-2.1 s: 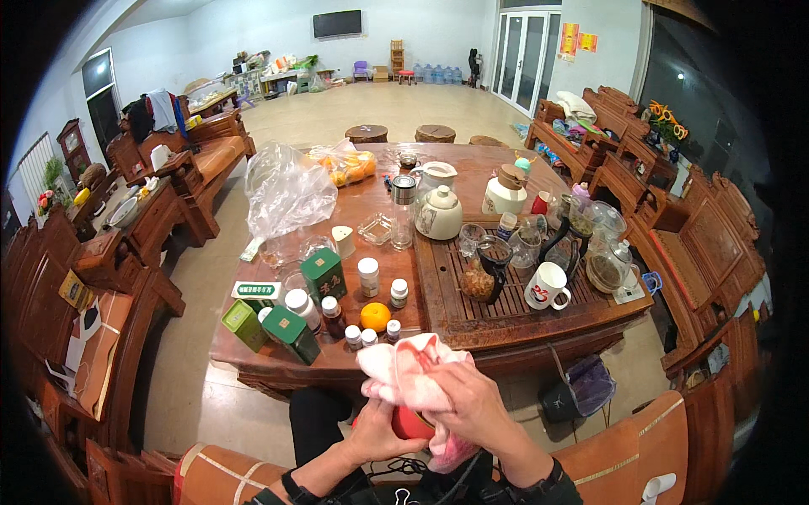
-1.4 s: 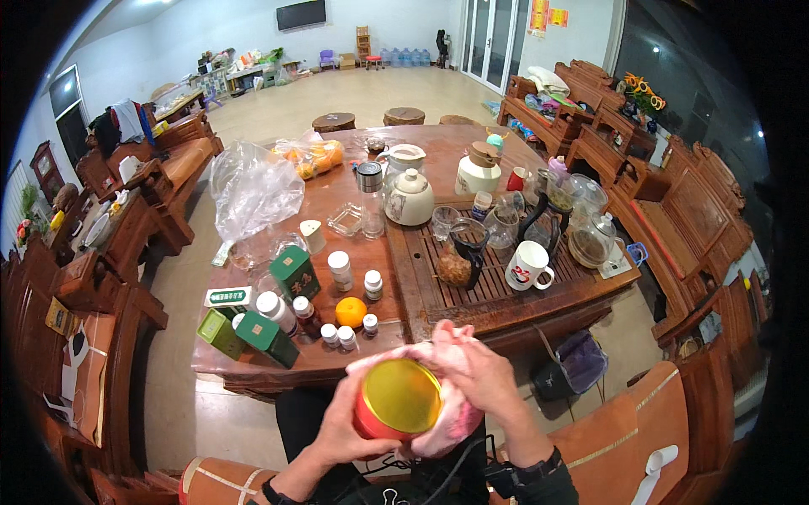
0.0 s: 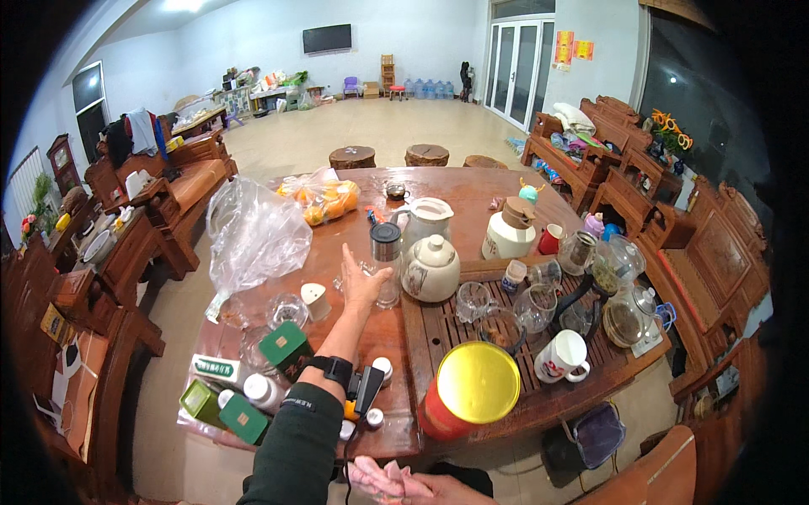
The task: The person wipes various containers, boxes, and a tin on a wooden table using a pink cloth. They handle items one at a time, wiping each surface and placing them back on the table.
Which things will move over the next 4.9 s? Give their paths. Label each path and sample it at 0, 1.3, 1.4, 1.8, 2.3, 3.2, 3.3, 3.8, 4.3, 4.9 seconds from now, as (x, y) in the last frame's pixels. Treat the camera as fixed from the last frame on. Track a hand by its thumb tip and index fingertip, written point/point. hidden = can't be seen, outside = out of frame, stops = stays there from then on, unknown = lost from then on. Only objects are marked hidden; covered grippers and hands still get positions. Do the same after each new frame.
pink cloth: (389, 481) (432, 501) outside outside outside outside outside outside outside outside
clear glass tumbler with black lid: (386, 261) (313, 469) (334, 493) outside outside outside outside (299, 504) (303, 382) (300, 269)
left hand: (390, 272)/(340, 244) (339, 500)/(302, 433) outside/(327, 462) outside/(366, 501) outside/(316, 498) outside/(253, 499) outside/(223, 482) outside/(303, 486) (331, 417)/(291, 356) (319, 271)/(288, 246)
right hand: (406, 504)/(397, 477) outside/(461, 476) outside/(485, 499) outside outside/(374, 495) outside outside/(345, 504) outside/(350, 500) outside/(372, 504) (393, 498)/(385, 491)

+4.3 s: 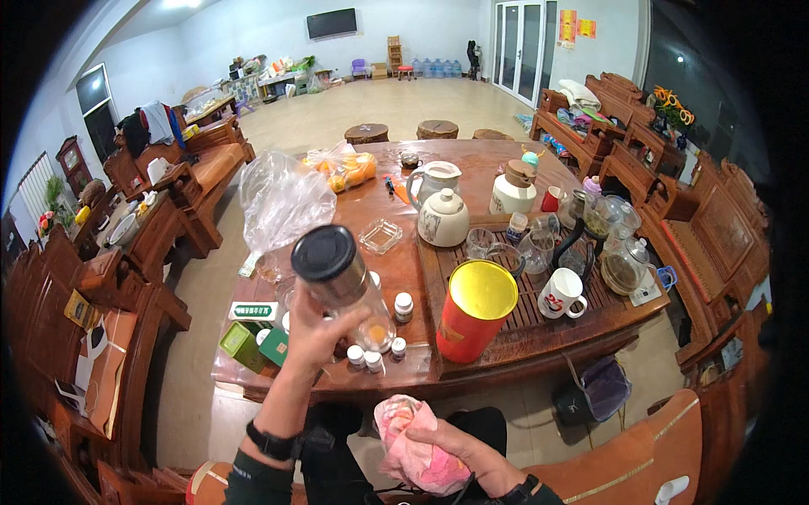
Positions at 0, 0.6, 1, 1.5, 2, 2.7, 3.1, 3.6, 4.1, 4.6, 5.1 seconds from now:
pink cloth: (417, 444) (418, 434) (415, 433) (417, 432) (423, 426) (429, 434) (430, 434) (412, 360) (417, 396) (408, 350) (414, 354)
clear glass tumbler with black lid: (344, 288) (335, 214) (336, 238) (335, 255) stops
orange: (377, 333) (377, 333) (377, 333) (377, 333) (377, 333) (375, 333) (362, 325) (360, 321) stops
white-capped pill bottle with dark label: (403, 307) (403, 307) (403, 307) (403, 307) (403, 307) (403, 307) (403, 307) (403, 307) (401, 307) (393, 306) (385, 305)
tiny white-capped pill bottle: (398, 348) (398, 348) (398, 348) (398, 348) (398, 348) (400, 348) (385, 338) hidden hidden hidden hidden
left hand: (367, 313)/(335, 267) (351, 215)/(323, 197) (350, 236)/(323, 220) (349, 256)/(316, 242) (340, 254)/(298, 237) (398, 360)/(407, 345) (383, 347)/(388, 339) (387, 348)/(393, 327) (401, 322)/(406, 313) (388, 313)/(388, 309) (394, 342)/(398, 322)
right hand: (405, 431)/(396, 428) (415, 425)/(407, 423) (415, 428)/(407, 423) (415, 423)/(409, 419) (416, 412)/(411, 406) (423, 426)/(417, 421) (425, 427)/(418, 424) (390, 377)/(402, 352) (415, 409)/(417, 386) (400, 374)/(406, 335) (421, 360)/(427, 337)

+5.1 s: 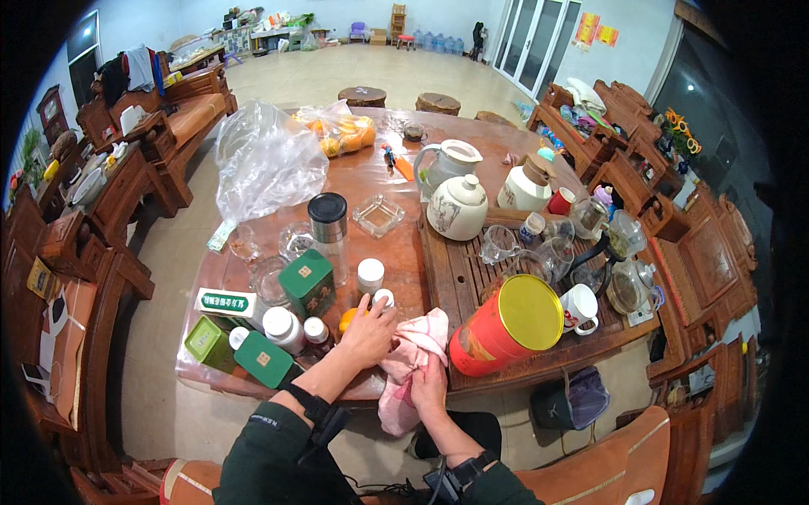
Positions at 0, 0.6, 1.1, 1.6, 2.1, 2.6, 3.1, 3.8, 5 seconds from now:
pink cloth: (412, 360) (411, 290) (403, 250) (399, 239) (390, 226) (407, 276) (391, 238) (400, 272) (396, 232)
left hand: (389, 344)/(394, 321) (386, 344)/(387, 329) (394, 350)/(391, 338) (388, 345)/(388, 327) (390, 348)/(387, 337) (389, 343)/(386, 333) (389, 346)/(388, 334) (386, 343)/(385, 327) (394, 351)/(389, 337)
right hand: (420, 367)/(428, 342) (397, 295)/(412, 285) (394, 252)/(405, 242) (388, 231)/(399, 230) (388, 221)/(398, 213) (397, 300)/(410, 281) (394, 236)/(400, 219) (397, 293)/(405, 263) (393, 234)/(405, 214)

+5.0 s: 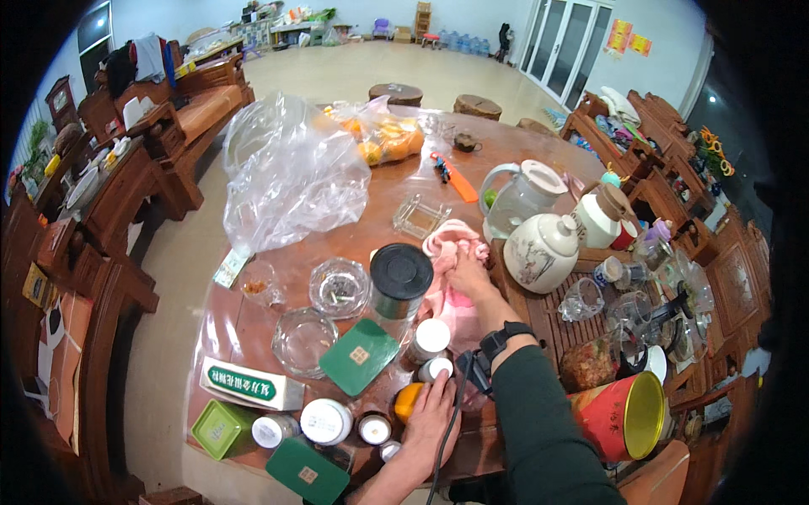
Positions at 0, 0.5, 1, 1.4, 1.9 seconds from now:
pink cloth: (450, 265) (460, 299) (446, 267) (447, 281) (466, 384)
white-capped pill bottle with dark label: (436, 371) (433, 362) (434, 369) (432, 366) (432, 355)
left hand: (454, 424)/(449, 407) (446, 415)/(441, 399) (451, 432)/(445, 405) (445, 426)/(440, 398) (448, 417)/(445, 387)
right hand: (448, 269)/(461, 243) (449, 335)/(460, 316) (447, 282)/(462, 254) (448, 301)/(467, 276) (471, 397)/(479, 377)

